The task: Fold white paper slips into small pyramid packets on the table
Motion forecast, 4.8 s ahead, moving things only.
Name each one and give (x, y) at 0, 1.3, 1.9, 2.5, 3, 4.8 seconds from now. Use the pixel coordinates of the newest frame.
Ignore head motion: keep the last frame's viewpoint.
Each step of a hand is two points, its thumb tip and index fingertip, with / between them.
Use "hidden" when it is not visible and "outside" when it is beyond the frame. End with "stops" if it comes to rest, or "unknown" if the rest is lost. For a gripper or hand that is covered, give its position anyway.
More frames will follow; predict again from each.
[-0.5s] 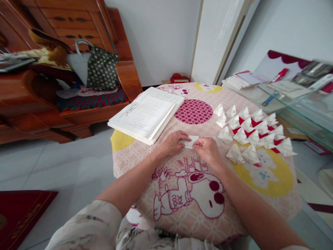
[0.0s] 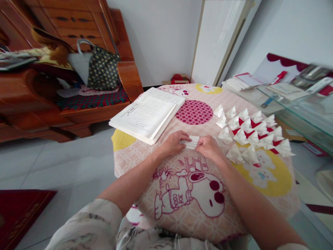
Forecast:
left hand: (183, 145)/(191, 142) (186, 139)/(192, 132) (189, 145)/(194, 132) (191, 143)/(195, 147) (184, 148)/(193, 151) (189, 143)/(187, 144)
right hand: (198, 149)/(197, 151) (200, 142)/(200, 143) (199, 141)/(198, 143) (194, 141)/(194, 139) (205, 138)/(205, 139) unknown

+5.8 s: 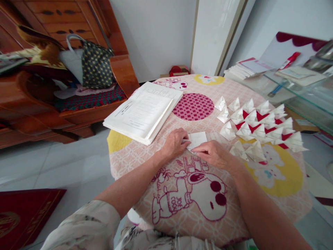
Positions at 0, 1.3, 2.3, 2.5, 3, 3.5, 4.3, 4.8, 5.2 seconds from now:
left hand: (188, 141)/(187, 143) (187, 141)/(186, 142) (188, 141)/(186, 142) (186, 139)/(186, 138) (184, 144)/(189, 131) (176, 136)/(186, 133) (183, 143)/(190, 145) (184, 145)/(191, 148) (187, 150)/(193, 153)
right hand: (198, 154)/(196, 158) (196, 155)/(197, 160) (191, 159)/(192, 163) (192, 159)/(192, 164) (192, 159)/(191, 163) (192, 159)/(192, 164) (196, 156)/(200, 163) (202, 153)/(194, 151) (205, 148)/(200, 153)

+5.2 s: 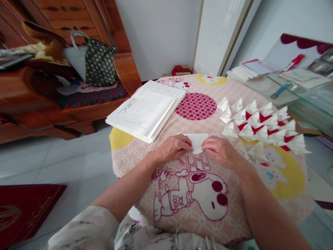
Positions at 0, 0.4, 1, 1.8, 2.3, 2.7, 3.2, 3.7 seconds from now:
left hand: (189, 149)/(194, 152) (189, 153)/(195, 157) (187, 153)/(195, 157) (190, 154)/(196, 157) (189, 156)/(196, 157) (189, 157)/(196, 159) (190, 160)/(195, 159) (191, 160)/(196, 159)
right hand: (207, 148)/(202, 153) (205, 143)/(202, 145) (197, 140)/(195, 142) (197, 139)/(196, 142) (197, 138)/(197, 141) (197, 138)/(196, 141) (201, 134)/(198, 135) (198, 147)/(197, 142)

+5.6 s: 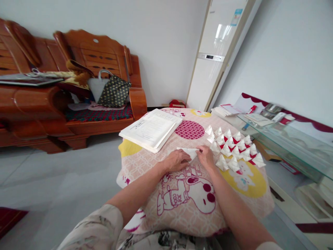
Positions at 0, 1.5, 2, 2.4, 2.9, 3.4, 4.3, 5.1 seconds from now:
right hand: (198, 151)/(195, 149) (200, 152)/(196, 148) (196, 155)/(192, 150) (195, 155)/(192, 149) (193, 155)/(191, 149) (194, 155)/(191, 151) (196, 156)/(194, 162) (199, 157)/(195, 159)

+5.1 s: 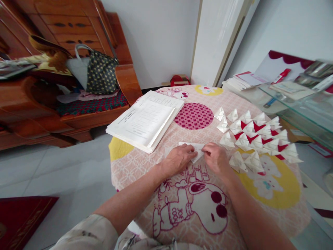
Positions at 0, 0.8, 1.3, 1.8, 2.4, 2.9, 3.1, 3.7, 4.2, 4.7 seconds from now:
left hand: (192, 158)/(196, 157) (192, 159)/(194, 159) (183, 143)/(186, 143) (191, 147)/(193, 134) (181, 143)/(189, 139) (188, 149)/(188, 150) (189, 150)/(189, 151) (184, 144)/(193, 145) (186, 156)/(189, 159) (181, 152)/(183, 157)
right hand: (206, 152)/(201, 154) (210, 149)/(207, 151) (194, 153)/(193, 153) (195, 152)/(193, 156) (196, 153)/(193, 156) (201, 149)/(198, 149) (203, 146)/(203, 138) (207, 145)/(199, 143) (202, 158)/(195, 160) (203, 158)/(199, 164)

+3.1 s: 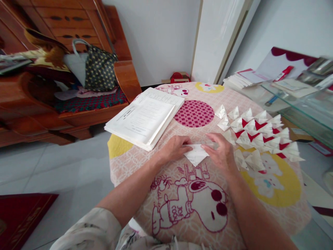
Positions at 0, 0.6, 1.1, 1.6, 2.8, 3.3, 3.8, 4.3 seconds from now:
small white paper slip: (196, 153) (199, 143) (193, 149) (191, 147) (191, 147) (191, 147) (191, 147) (193, 147)
left hand: (190, 148)/(189, 149) (184, 141)/(193, 143) (186, 154)/(188, 157) (181, 150)/(183, 155) (181, 147)/(179, 148) (182, 148)/(178, 149) (181, 147)/(179, 148) (185, 153)/(190, 157)
right hand: (204, 144)/(204, 136) (208, 143)/(200, 141) (202, 156)/(195, 158) (203, 156)/(199, 162) (201, 150)/(200, 154) stops

